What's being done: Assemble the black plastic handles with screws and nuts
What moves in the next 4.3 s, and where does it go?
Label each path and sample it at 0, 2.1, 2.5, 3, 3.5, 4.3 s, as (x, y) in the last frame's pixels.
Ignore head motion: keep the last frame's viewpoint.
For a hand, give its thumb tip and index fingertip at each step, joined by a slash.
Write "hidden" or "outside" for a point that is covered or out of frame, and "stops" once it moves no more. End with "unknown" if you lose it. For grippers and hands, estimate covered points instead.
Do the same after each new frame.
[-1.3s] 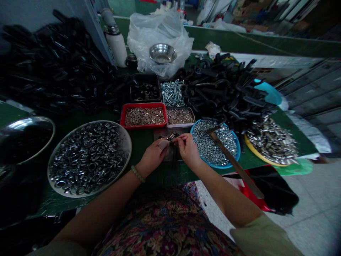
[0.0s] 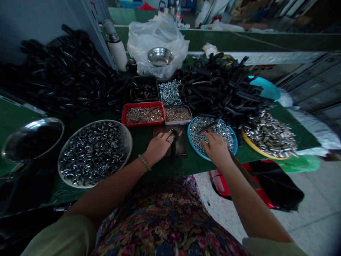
black two-handled grip assembly: (173, 142) (172, 141) (172, 146) (171, 143) (115, 149) outside
black two-handled grip assembly: (33, 181) (33, 181) (33, 181) (33, 181) (33, 181) (44, 188)
left hand: (170, 143)/(172, 140) (61, 120)/(56, 124) (153, 139)/(154, 136) (158, 144)/(155, 135) (107, 170)/(116, 158) unknown
right hand: (202, 140)/(203, 134) (178, 143)/(183, 142) (179, 141)/(180, 151) (176, 149)/(178, 149) (119, 158)/(124, 159) outside/(18, 184)

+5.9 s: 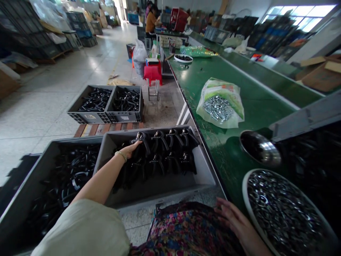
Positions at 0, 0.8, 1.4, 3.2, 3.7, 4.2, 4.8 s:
black two-handled grip assembly: (143, 142) (138, 148) (134, 154) hidden hidden hidden hidden
black two-handled grip assembly: (146, 145) (143, 151) (140, 155) hidden hidden hidden hidden
right hand: (225, 205)/(219, 201) (154, 166)/(157, 157) (139, 166)/(145, 152) outside outside unknown

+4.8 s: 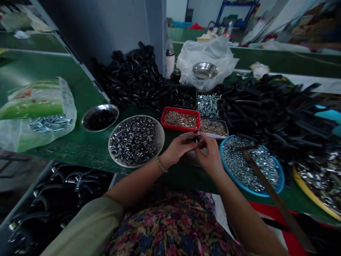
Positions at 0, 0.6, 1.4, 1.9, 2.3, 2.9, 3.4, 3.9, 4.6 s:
silver screw: (197, 140) (186, 153) (219, 163) (275, 190) (225, 162) (209, 156) (207, 150) (207, 146) (202, 157)
small black plastic knob: (199, 142) (191, 156) (238, 176) (282, 195) (229, 171) (212, 160) (213, 157) (212, 154) (210, 158)
black plastic handle with barrel: hidden hidden hidden hidden hidden hidden (142, 94) (136, 92) (195, 149)
left hand: (198, 146)/(197, 137) (176, 150)/(178, 144) (222, 165)/(219, 152) (250, 170)/(255, 171) (226, 161)/(224, 156) (206, 142)/(210, 134) (151, 100)/(149, 98) (142, 91)/(142, 86) (204, 157)/(200, 146)
right hand: (198, 147)/(199, 137) (193, 157)/(191, 154) (226, 178)/(220, 166) (283, 198)/(282, 190) (233, 177)/(227, 170) (216, 159)/(212, 155) (214, 157)/(212, 154) (213, 155)/(211, 151) (208, 169)/(200, 164)

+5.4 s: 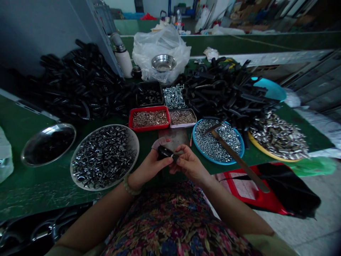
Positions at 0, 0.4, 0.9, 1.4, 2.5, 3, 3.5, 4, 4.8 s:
wooden-handled hammer: (235, 156) (235, 156) (235, 156) (235, 156) (201, 152) (199, 153) (237, 153) stops
black plastic handle with barrel: (165, 152) (170, 144) (171, 146) (172, 145) (171, 144) (170, 145) (173, 135) (175, 136) (170, 141)
left hand: (173, 160)/(168, 141) (172, 153)/(173, 136) (172, 151)/(175, 142) (171, 150)/(170, 137) (171, 150)/(170, 135) (171, 150)/(170, 136) (169, 128)/(175, 130) (182, 134)/(174, 123) (177, 144)/(170, 126)
right hand: (175, 161)/(176, 154) (162, 121)/(162, 121) (162, 116)/(162, 114) (175, 137)/(176, 139) (185, 140)/(181, 135) (185, 141)/(182, 135) (239, 136)/(238, 134) (282, 134)/(281, 130) (178, 140)/(177, 136)

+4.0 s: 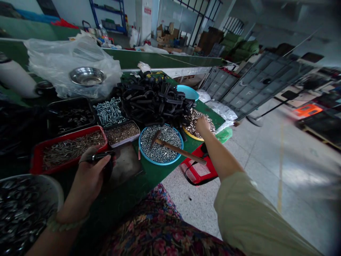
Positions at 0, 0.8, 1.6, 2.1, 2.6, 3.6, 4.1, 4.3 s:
black plastic handle with barrel: (105, 160) (96, 171) (93, 174) (76, 182) (96, 191) (103, 190) (84, 183) (103, 171)
curved black plastic lever handle: hidden hidden (119, 108) (128, 104) (123, 181) (123, 198) (100, 165) (119, 164)
shiny metal sleeve fitting: hidden (106, 164) (93, 157) (65, 166) (96, 170) (102, 182) (98, 170) hidden
left hand: (112, 156)/(102, 145) (106, 170)/(93, 152) (98, 163)/(100, 162) (68, 170)/(75, 169) (97, 175)/(100, 171) (105, 184)/(107, 180) (94, 182)/(95, 169) (110, 176)/(116, 170)
right hand: (199, 123)/(198, 120) (104, 166)/(105, 161) (111, 111)/(116, 111) (121, 106)/(122, 102) (99, 160)/(110, 169) (102, 173)/(109, 184) (91, 145)/(96, 149) (90, 138)/(92, 139)

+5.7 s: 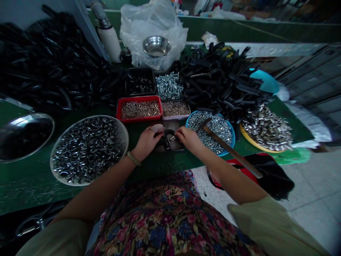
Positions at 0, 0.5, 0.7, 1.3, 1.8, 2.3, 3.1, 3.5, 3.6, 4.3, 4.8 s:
wooden-handled hammer: (226, 148) (227, 148) (226, 148) (196, 155) (225, 149) stops
curved black plastic lever handle: (169, 134) (171, 134) (173, 134) (171, 133) (170, 133) (169, 144) stops
shiny metal sleeve fitting: (172, 139) (172, 138) (173, 138) (172, 139) (172, 137) (165, 131) (164, 130) (163, 130) (163, 130) (165, 131) (166, 131)
left hand: (163, 134)/(165, 130) (165, 135)/(167, 131) (166, 137)/(168, 134) (161, 146)/(163, 132) (163, 144)/(168, 137) (164, 123)/(161, 123) (177, 102)/(177, 102) (157, 123)/(157, 122) (155, 126)/(155, 126) (163, 134)/(162, 135) (162, 140)/(162, 140)
right hand: (175, 134)/(176, 135) (205, 132)/(208, 128) (206, 133)/(207, 129) (181, 138)/(177, 134) (207, 131)/(209, 125) (177, 107)/(178, 108) (169, 127)/(168, 126) (168, 126)/(166, 127) (168, 127)/(166, 127) (186, 126)/(182, 124) (209, 134)/(206, 132)

